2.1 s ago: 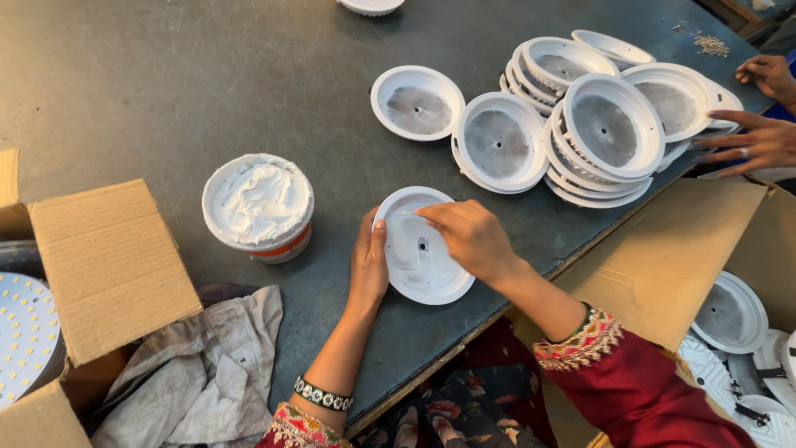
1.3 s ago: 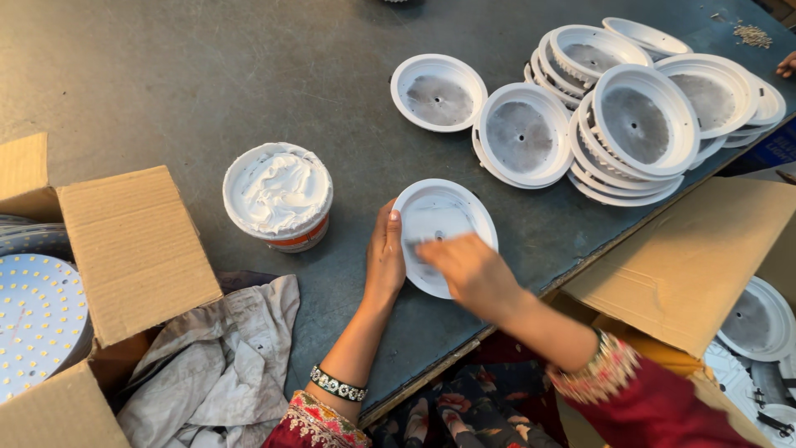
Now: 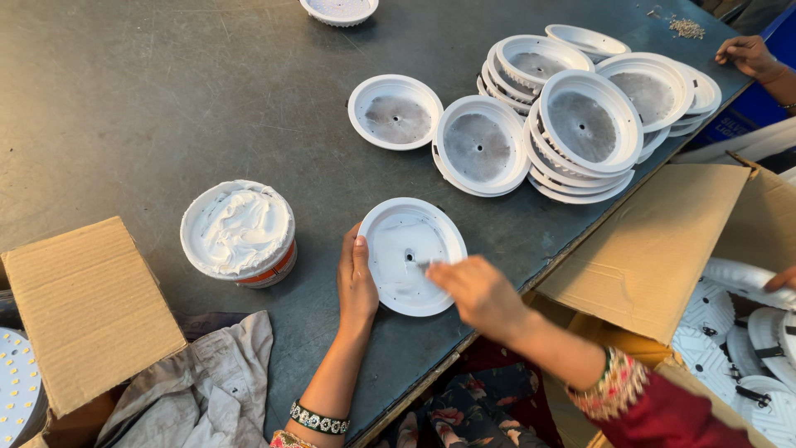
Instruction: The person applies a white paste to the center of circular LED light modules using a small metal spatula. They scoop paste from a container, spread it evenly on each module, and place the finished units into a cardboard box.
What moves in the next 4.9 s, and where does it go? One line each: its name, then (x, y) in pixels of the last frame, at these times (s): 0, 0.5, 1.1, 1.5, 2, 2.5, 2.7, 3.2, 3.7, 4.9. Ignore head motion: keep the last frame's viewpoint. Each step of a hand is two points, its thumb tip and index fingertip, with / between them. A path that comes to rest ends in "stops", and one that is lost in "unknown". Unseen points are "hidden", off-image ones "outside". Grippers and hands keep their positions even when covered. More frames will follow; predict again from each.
small metal spatula: (429, 266) (464, 232) (464, 245) (464, 249) (423, 306) (386, 326) (389, 336) (447, 321) (418, 307) (407, 309)
round LED board with metal back: (5, 386) (5, 386) outside outside (358, 314) (360, 304) (356, 302) (377, 290) (398, 294) (384, 294)
white round lamp housing: (410, 256) (392, 270) (399, 269) stops
left hand: (358, 237)/(371, 226) (359, 284)/(325, 261) (32, 388)/outside outside (275, 341)/(330, 245) (296, 309)/(336, 248) (294, 310)/(331, 251) (317, 293)/(366, 231) (358, 307)/(387, 232) (339, 298)/(370, 238)
right hand: (445, 277)/(426, 269) (481, 223)/(466, 218) (484, 233)/(467, 230) (480, 237)/(461, 232) (455, 323)/(440, 301) (413, 351)/(388, 341) (422, 358)/(397, 348) (478, 339)/(465, 324) (446, 329)/(431, 319) (439, 325)/(426, 312)

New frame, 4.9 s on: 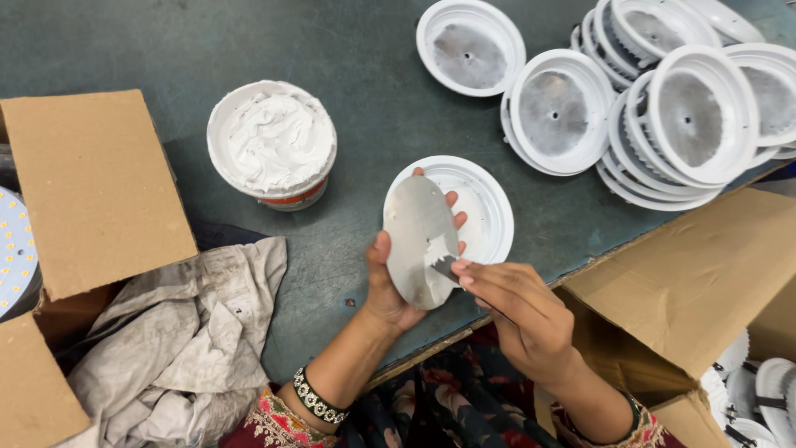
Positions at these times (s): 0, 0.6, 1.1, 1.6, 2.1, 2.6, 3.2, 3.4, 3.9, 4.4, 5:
small metal spatula: (448, 268) (436, 298) (450, 282) (399, 159) (278, 134) (333, 67) (362, 77) (364, 92) (412, 56) (527, 192) (446, 189)
round LED board with metal back: (422, 243) (413, 238) (415, 234) (439, 231) (439, 231) (441, 229) (440, 233) (437, 231) stops
left hand: (381, 235)/(419, 177) (364, 229)/(407, 180) (365, 228)/(409, 175) (391, 211)/(438, 179) (394, 206)/(454, 184) (395, 204)/(455, 182) (389, 204)/(455, 182) (388, 202)/(455, 184) (376, 201)/(439, 172) (373, 205)/(434, 171) (387, 219)/(447, 182)
right hand: (478, 294)/(470, 278) (459, 324)/(448, 311) (477, 308)/(462, 292) (454, 185)/(423, 154) (310, 146)/(282, 145) (357, 61)/(338, 49) (380, 52)/(358, 60) (374, 73)/(357, 77) (448, 32)/(416, 30) (554, 198)/(528, 180) (473, 221)/(459, 192)

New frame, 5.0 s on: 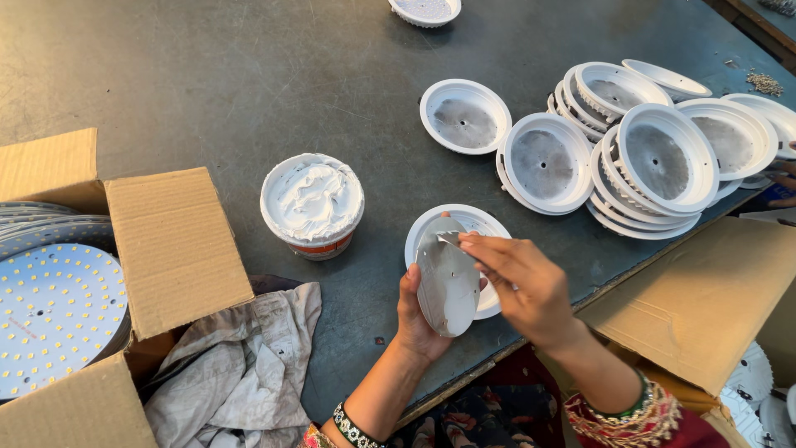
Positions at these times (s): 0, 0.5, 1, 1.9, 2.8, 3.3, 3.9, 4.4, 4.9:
small metal spatula: (455, 239) (428, 290) (490, 254) (496, 256) (455, 254) (445, 279) (481, 259) (443, 275) (439, 277)
left hand: (410, 268)/(455, 234) (393, 264)/(425, 219) (421, 286)/(441, 225) (450, 305)/(439, 217) (454, 303)/(425, 221) (425, 296)/(423, 220) (428, 298)/(430, 220) (411, 291)/(426, 217) (411, 287)/(427, 219)
right hand: (481, 264)/(467, 240) (451, 330)/(435, 305) (497, 266)/(488, 244) (507, 260)/(496, 244) (469, 280)/(461, 255) (473, 309)/(466, 286) (493, 275)/(484, 256) (473, 294)/(461, 276) (470, 294)/(459, 278)

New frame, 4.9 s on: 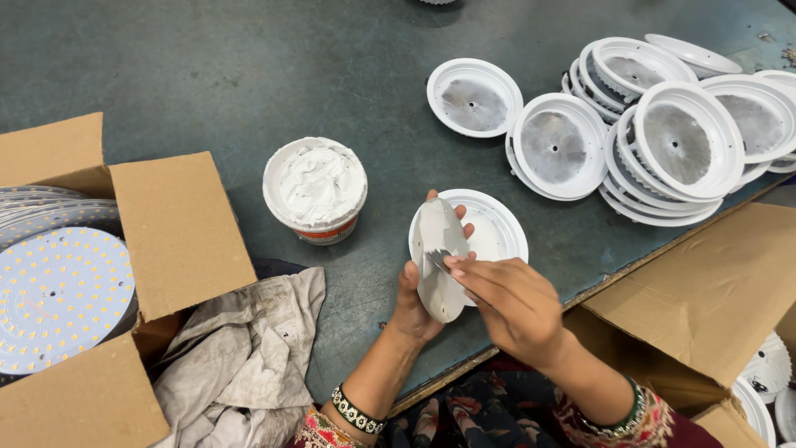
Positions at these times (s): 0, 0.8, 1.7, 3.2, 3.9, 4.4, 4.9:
small metal spatula: (442, 261) (419, 276) (438, 306) (375, 127) (394, 160) (482, 223) (440, 270)
round LED board with metal back: (442, 260) (425, 249) (427, 253) (460, 262) (460, 263) (445, 259) (443, 259)
left hand: (412, 270)/(432, 201) (379, 251)/(411, 203) (378, 246)/(416, 192) (405, 236)/(478, 221) (405, 239)/(477, 221) (395, 247)/(445, 206) (401, 252)/(441, 206)
right hand: (473, 279)/(461, 263) (447, 306)/(432, 285) (470, 327)/(452, 313) (394, 117)/(377, 113) (402, 146)/(388, 150) (513, 232)/(494, 215) (473, 299)/(456, 278)

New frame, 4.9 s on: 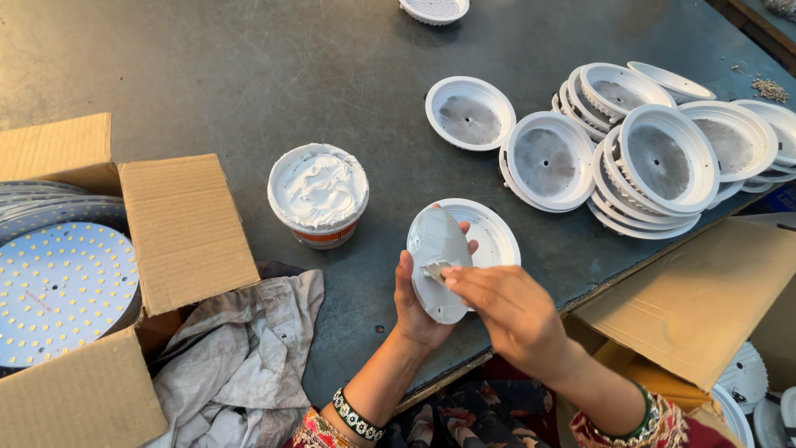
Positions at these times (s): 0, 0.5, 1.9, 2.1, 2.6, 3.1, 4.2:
small metal spatula: (439, 273) (441, 274) (481, 251) (461, 262) (481, 245) (476, 304) (461, 306)
left hand: (401, 255)/(438, 213) (394, 249)/(433, 212) (415, 278)/(442, 216) (422, 283)/(442, 220) (412, 264)/(451, 214) (401, 261)/(446, 214) (399, 262)/(433, 208)
right hand: (470, 301)/(454, 279) (476, 298)/(459, 279) (498, 278)/(496, 253) (464, 297)/(463, 268) (505, 281)/(500, 256) (503, 325)/(488, 308) (492, 333)/(475, 310)

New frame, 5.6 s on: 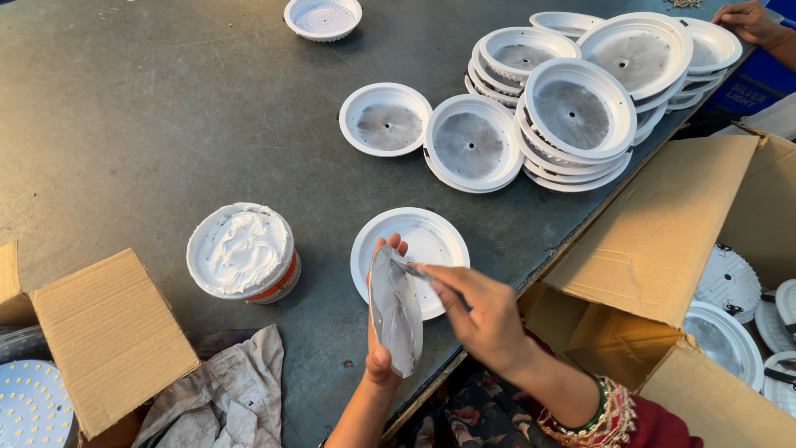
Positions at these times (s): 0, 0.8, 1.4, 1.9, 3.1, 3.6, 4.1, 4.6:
small metal spatula: (413, 269) (431, 269) (449, 283) (409, 308) (412, 339) (414, 335) (426, 275) (416, 267)
round LED board with metal back: (397, 310) (371, 300) (370, 301) (366, 299) (357, 303) (357, 297) (393, 310) (376, 305)
left hand: (380, 349)/(382, 243) (305, 306)/(369, 235) (320, 318)/(362, 235) (311, 309)/(353, 236) (326, 328)/(326, 244) (309, 324)/(336, 237) (382, 349)/(378, 244) (336, 330)/(357, 240)
right hand: (433, 287)/(423, 267) (464, 284)/(449, 269) (466, 291)/(452, 275) (432, 324)/(420, 312) (449, 349)/(428, 336) (451, 342)/(432, 328) (432, 278)/(424, 259) (436, 284)/(427, 259)

